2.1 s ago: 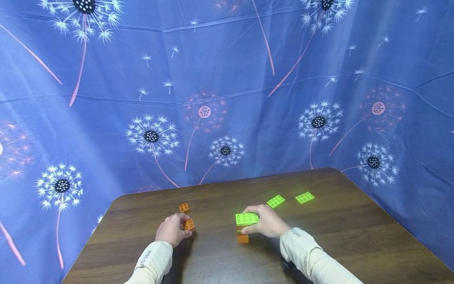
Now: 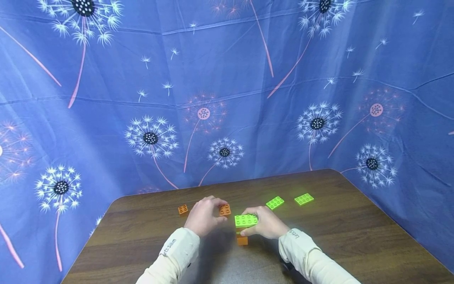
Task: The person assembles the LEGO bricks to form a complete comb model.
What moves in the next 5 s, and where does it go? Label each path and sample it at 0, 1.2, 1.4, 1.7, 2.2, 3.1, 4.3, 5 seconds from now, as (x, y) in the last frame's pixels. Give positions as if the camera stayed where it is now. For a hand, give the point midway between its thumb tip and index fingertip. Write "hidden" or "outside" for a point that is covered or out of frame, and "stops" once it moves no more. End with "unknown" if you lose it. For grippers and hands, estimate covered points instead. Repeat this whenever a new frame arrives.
orange square LEGO brick: (225, 210) (239, 214) (240, 214) stops
left hand: (230, 215) (244, 220) (246, 220) (246, 220) (245, 222) (250, 224) stops
right hand: (244, 231) (243, 230) (243, 229) (243, 229) (244, 230) (245, 232) (253, 228) (277, 211)

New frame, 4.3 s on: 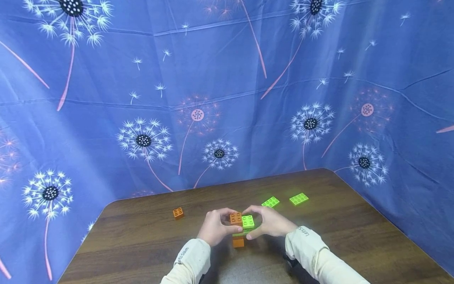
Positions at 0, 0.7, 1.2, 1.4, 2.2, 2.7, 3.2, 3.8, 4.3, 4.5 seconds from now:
lime green LEGO plate: (270, 203) (270, 203) (270, 204) (270, 204) (271, 206) (270, 208) (270, 207) (264, 205) (252, 207) (248, 209)
right hand: (249, 229) (272, 211) (276, 208) (275, 205) (275, 210) (274, 212) (272, 210) (265, 207) (253, 210) (248, 212)

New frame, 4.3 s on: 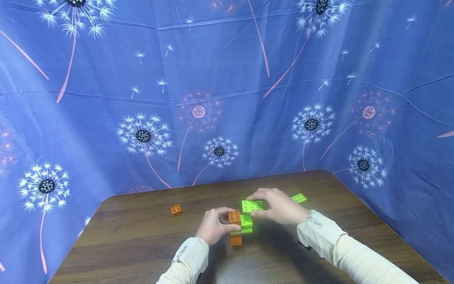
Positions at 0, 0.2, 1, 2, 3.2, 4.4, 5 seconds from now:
lime green LEGO plate: (253, 206) (248, 208) (239, 212) stops
left hand: (243, 224) (243, 224) (243, 225) (243, 227) (235, 228) (185, 208) (181, 213)
right hand: (253, 209) (247, 212) (239, 216) (238, 219) stops

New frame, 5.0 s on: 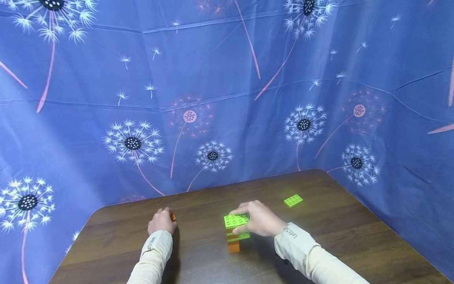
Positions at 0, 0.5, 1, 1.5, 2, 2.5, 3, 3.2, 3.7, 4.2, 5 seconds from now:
orange square LEGO brick: (172, 216) (173, 217) (175, 219) (177, 220) (182, 214) (194, 210) (205, 207) (209, 206) (223, 211) (231, 213) (233, 217)
left hand: (176, 221) (175, 223) (177, 225) (177, 225) (184, 219) (196, 214) (209, 211) (213, 209) (226, 215) (234, 218) (236, 220)

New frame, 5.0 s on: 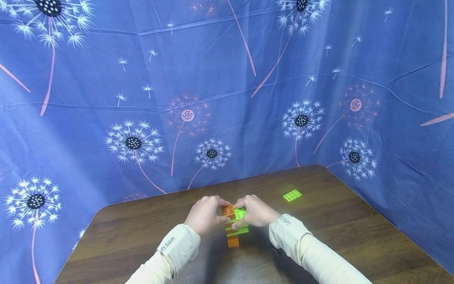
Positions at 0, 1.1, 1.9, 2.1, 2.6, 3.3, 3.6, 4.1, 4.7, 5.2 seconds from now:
lime green LEGO plate: (292, 195) (292, 195) (292, 195) (292, 195) (292, 195) (288, 197) (288, 197) (289, 200) (289, 201) (283, 201)
right hand: (235, 223) (235, 224) (244, 223) (253, 222) (280, 215) (293, 199) (295, 197) (295, 203) (293, 204) (284, 204)

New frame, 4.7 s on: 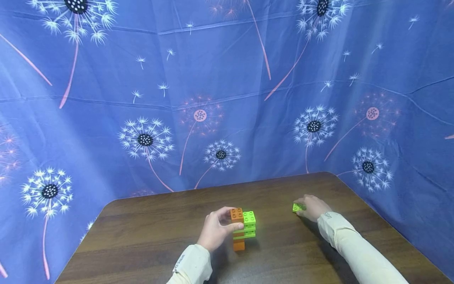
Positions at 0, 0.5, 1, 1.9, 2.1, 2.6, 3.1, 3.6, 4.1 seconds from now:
lime green LEGO plate: (299, 207) (293, 207) (281, 199) (249, 206) (244, 207) (240, 209) (239, 208) (240, 210) (239, 201)
orange and green LEGO comb assembly: (243, 233) (242, 233) (242, 232) (243, 232) (242, 232) (242, 233) (242, 232) (242, 232) (242, 221)
left hand: (245, 221) (245, 220) (245, 220) (245, 220) (245, 220) (245, 221) (245, 221) (246, 221) (245, 210)
right hand: (302, 211) (294, 210) (280, 201) (246, 209) (241, 211) (239, 215) (238, 215) (240, 215) (238, 205)

